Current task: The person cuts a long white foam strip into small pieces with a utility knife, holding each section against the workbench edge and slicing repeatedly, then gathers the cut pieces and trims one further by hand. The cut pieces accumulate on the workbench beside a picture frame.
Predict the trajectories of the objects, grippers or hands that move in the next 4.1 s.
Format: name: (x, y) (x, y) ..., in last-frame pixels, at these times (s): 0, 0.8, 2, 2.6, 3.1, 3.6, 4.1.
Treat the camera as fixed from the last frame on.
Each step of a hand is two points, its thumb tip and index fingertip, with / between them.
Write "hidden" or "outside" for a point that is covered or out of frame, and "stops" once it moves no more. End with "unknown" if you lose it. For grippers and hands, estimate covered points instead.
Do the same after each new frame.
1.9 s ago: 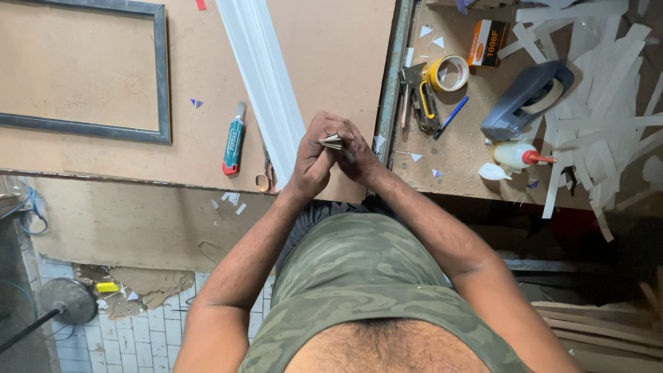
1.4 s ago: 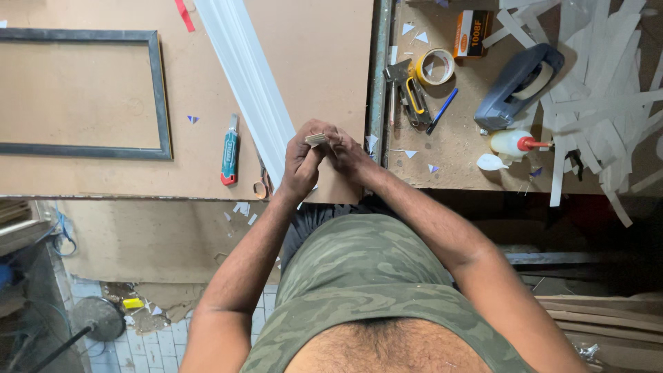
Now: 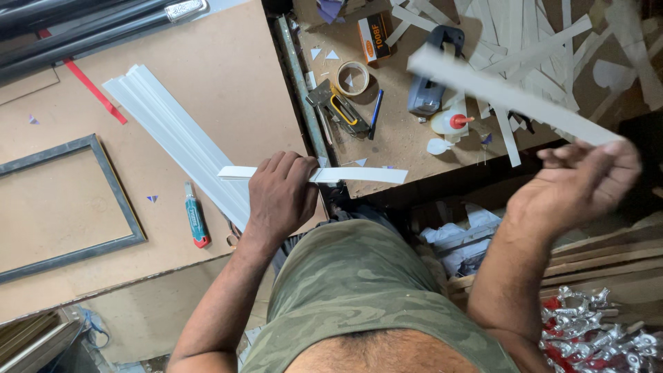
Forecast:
bundle of white foam strips: (311, 174) (302, 157) (230, 187) (220, 186) (215, 183) (216, 189) (232, 148)
single white foam strip: (515, 96) (358, 108) stops
handful of white foam offcuts: hidden hidden (539, 54) (521, 31) (523, 30) (535, 3) (626, 23)
left hand: (312, 182)/(312, 165) (273, 124)/(290, 120) (209, 167)/(231, 177) (199, 168)/(220, 177) (199, 168)/(220, 172) (195, 172)/(217, 174) (252, 145)/(266, 151)
right hand: (606, 150)/(599, 146) (361, 212)/(341, 203) (498, 76)/(525, 58) (460, 65)/(504, 37) (463, 52)/(492, 29) (519, 41)/(528, 26) (603, 60)/(603, 44)

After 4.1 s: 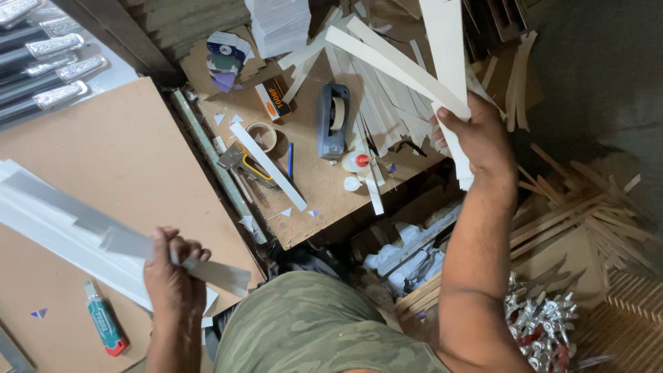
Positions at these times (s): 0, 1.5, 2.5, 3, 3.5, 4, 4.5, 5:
bundle of white foam strips: (129, 240) (83, 272) (158, 285) (185, 265) (131, 271) (139, 295) (156, 268) (168, 248)
left hand: (154, 232)/(172, 234) (93, 307)/(90, 307) (149, 330)/(119, 314) (175, 297)/(153, 268) (165, 302)/(144, 278) (181, 302)/(160, 290) (195, 269)/(177, 262) (179, 265)/(162, 260)
right hand: (437, 111)/(434, 98) (126, 289)/(113, 272) (135, 274)/(143, 263) (147, 277)/(154, 260) (151, 276)/(158, 258) (158, 281)/(164, 266) (170, 269)/(167, 256) (196, 274)/(185, 248)

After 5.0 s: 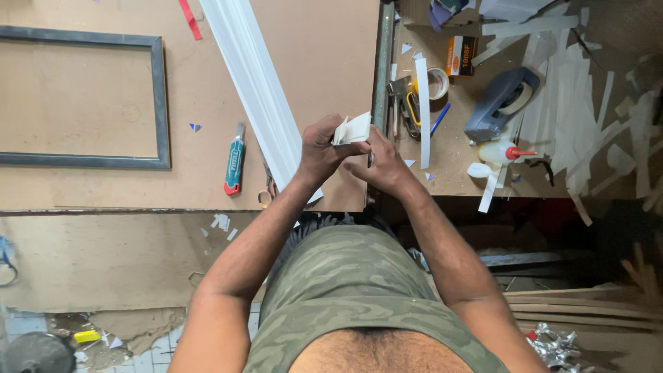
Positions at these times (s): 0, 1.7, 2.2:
bundle of white foam strips: (352, 131) (339, 125) (333, 127)
left hand: (368, 147)/(351, 136) (350, 139)/(339, 134) (345, 139)/(335, 132)
right hand: (349, 166)/(352, 141) (530, 189)/(561, 174) (361, 132)/(365, 108)

